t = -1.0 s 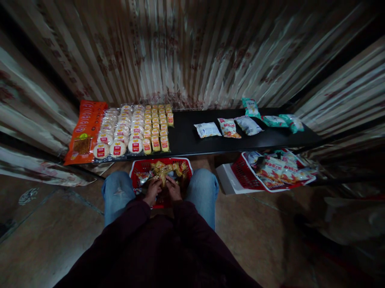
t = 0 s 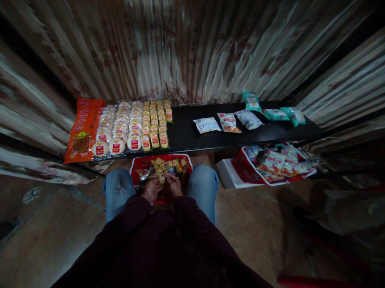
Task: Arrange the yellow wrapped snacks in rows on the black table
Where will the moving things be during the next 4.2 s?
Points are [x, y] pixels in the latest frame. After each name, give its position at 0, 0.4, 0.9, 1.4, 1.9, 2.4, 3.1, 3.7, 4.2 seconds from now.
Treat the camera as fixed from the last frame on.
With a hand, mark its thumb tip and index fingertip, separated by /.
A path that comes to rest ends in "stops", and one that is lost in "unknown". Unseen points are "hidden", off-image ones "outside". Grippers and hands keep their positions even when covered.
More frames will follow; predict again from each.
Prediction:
yellow wrapped snack with red label: [162, 178] [161, 177] [163, 176] [163, 172] [169, 172] [176, 168] [184, 150] [183, 134] [180, 129]
left hand: [160, 179]/[161, 177] [158, 179]/[160, 176] [164, 176]/[163, 176] [164, 176]/[161, 176] [170, 178]/[166, 174] [175, 175]/[173, 171] [180, 161]/[183, 153] [180, 144]/[182, 138] [180, 138]/[179, 133]
right hand: [167, 177]/[166, 175] [168, 177]/[166, 176] [163, 180]/[163, 173] [168, 178]/[167, 172] [172, 177]/[172, 173] [179, 173]/[179, 170] [188, 156]/[187, 152] [186, 141]/[185, 138] [182, 136]/[183, 131]

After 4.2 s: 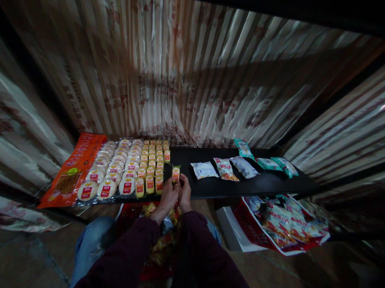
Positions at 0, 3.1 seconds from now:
yellow wrapped snack with red label: [176, 174] [168, 163]
left hand: [175, 185]/[175, 178] [177, 173]/[177, 166]
right hand: [177, 181]/[179, 174] [173, 173]/[169, 167]

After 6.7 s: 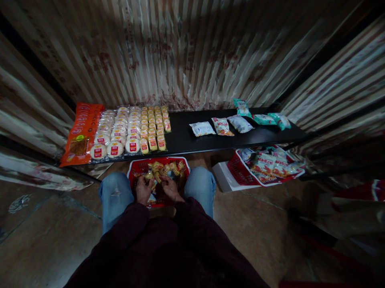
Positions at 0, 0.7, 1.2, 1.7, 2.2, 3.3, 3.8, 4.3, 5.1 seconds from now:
yellow wrapped snack with red label: [149, 177] [150, 180] [156, 180] [162, 183] [159, 180] [157, 178] [159, 179] [160, 178] [159, 174]
left hand: [152, 180]/[148, 177] [152, 181]/[149, 179] [152, 180]/[151, 179] [159, 185]/[159, 180] [157, 183]/[156, 178] [152, 181]/[151, 176] [152, 181]/[153, 177] [153, 182]/[155, 178] [163, 178]/[159, 176]
right hand: [162, 182]/[159, 178] [160, 181]/[159, 182] [162, 181]/[161, 176] [166, 181]/[166, 172] [162, 180]/[163, 172] [162, 180]/[163, 180] [164, 180]/[165, 181] [162, 180]/[161, 177] [163, 179]/[163, 174]

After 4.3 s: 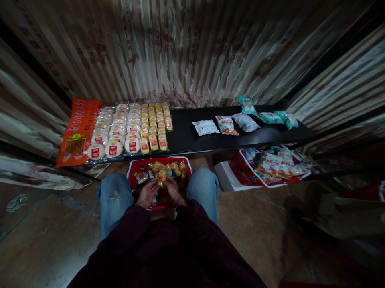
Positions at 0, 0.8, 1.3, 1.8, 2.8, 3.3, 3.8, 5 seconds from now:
yellow wrapped snack with red label: [161, 178] [160, 175] [160, 177] [160, 178] [162, 175] [163, 174] [169, 173] [182, 149]
left hand: [154, 183]/[156, 179] [164, 179]/[160, 177] [160, 180]/[159, 178] [159, 181]/[159, 179] [161, 181]/[160, 178] [163, 181]/[161, 175] [165, 183]/[167, 175] [175, 164]/[179, 158]

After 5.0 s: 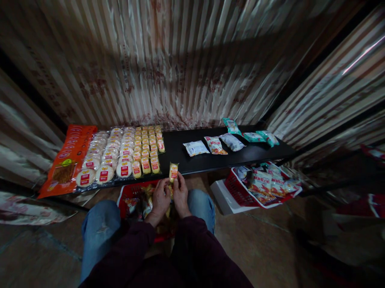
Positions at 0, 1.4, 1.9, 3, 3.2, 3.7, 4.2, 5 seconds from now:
yellow wrapped snack with red label: [173, 172] [171, 159] [169, 155] [164, 151] stops
left hand: [166, 188]/[171, 181] [168, 171]/[171, 164] [169, 162]/[169, 158] [167, 157]/[169, 153] stops
right hand: [176, 179]/[176, 173] [174, 165]/[173, 159] [172, 161]/[171, 157] [167, 157]/[166, 152] [167, 157]/[166, 152] [167, 157]/[166, 149] [166, 157]/[164, 149] [169, 158]/[168, 151]

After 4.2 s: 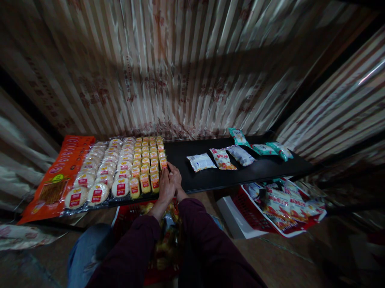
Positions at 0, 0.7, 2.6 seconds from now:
left hand: [171, 174]/[168, 168] [171, 175]/[170, 169] [150, 241]/[149, 226]
right hand: [167, 172]/[165, 163] [171, 173]/[170, 165] [151, 236]/[150, 227]

